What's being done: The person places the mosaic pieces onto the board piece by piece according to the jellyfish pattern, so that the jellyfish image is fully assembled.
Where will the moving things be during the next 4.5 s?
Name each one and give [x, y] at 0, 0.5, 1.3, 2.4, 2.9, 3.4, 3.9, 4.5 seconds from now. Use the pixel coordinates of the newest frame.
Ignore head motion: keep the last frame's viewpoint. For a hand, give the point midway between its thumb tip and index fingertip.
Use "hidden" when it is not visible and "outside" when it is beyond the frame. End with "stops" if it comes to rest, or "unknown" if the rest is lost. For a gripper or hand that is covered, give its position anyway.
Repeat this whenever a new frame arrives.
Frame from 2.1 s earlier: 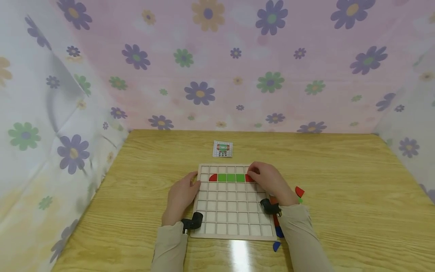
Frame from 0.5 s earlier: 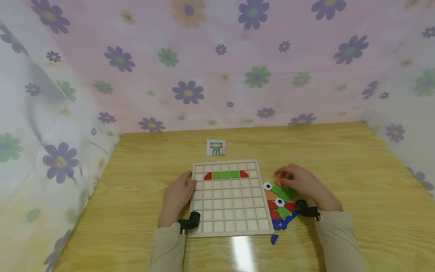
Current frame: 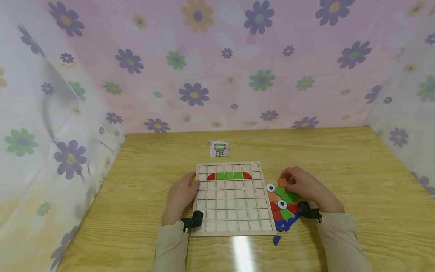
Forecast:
orange square tile: [283, 182] [280, 176] [255, 179] [230, 176] [215, 179] [211, 184] stops
right hand: [287, 182] [282, 175] [256, 178] [232, 173] [218, 177] [214, 181] stops

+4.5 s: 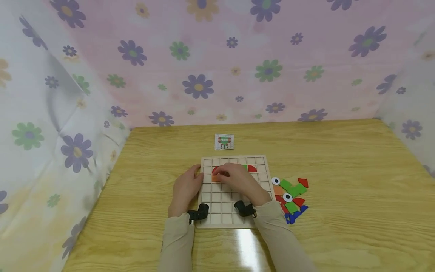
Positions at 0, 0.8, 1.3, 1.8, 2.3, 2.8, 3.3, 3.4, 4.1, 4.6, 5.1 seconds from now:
round white eye piece: [275, 181] [275, 181] [275, 181] [275, 181] [276, 180] [278, 176] [273, 167] [269, 168] [249, 173] [235, 172] [228, 174]
right hand: [219, 176] [241, 177] [258, 172] [275, 175] [278, 180] [280, 178] [273, 168] [270, 169] [253, 171] [238, 171] [231, 173]

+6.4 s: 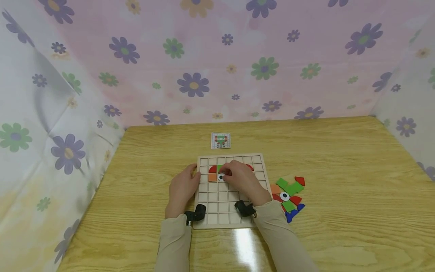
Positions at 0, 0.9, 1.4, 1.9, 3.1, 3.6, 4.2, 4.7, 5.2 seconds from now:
round white eye piece: [284, 196] [284, 196] [284, 196] [284, 196] [284, 196] [285, 196] [285, 195] [284, 194] [279, 182]
right hand: [225, 176] [230, 174] [242, 176] [257, 175] [287, 193] [288, 195] [288, 197] [286, 195] [281, 185]

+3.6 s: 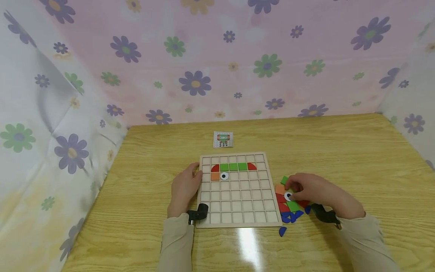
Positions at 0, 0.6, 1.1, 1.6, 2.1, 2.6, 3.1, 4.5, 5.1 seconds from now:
round white eye piece: [288, 196] [289, 195] [287, 193] [282, 181] [273, 178] [257, 175] [252, 171] [243, 175] [243, 176]
right hand: [292, 195] [292, 196] [289, 194] [284, 184] [274, 180] [261, 175] [255, 170] [247, 175] [247, 174]

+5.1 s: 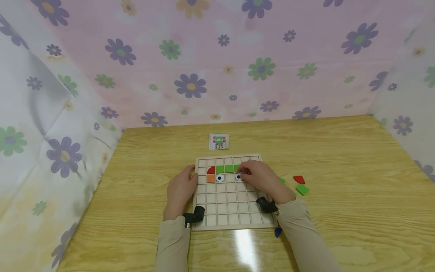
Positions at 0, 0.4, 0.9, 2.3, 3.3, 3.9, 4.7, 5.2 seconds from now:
orange square tile: hidden hidden hidden [273, 187] [269, 177] [256, 177] [249, 176] [248, 176]
right hand: [243, 175] [249, 171] [254, 171] [275, 188] [270, 177] [259, 177] [254, 174] [253, 175]

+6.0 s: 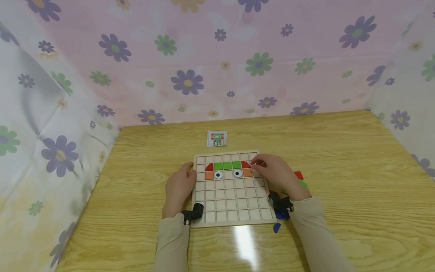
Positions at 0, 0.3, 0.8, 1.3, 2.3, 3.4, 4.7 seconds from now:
red quarter-circle tile: [299, 175] hidden hidden hidden [296, 174] [292, 165] [249, 172]
right hand: [256, 167] [261, 164] [264, 164] [277, 165] [299, 172] [293, 170] [250, 172]

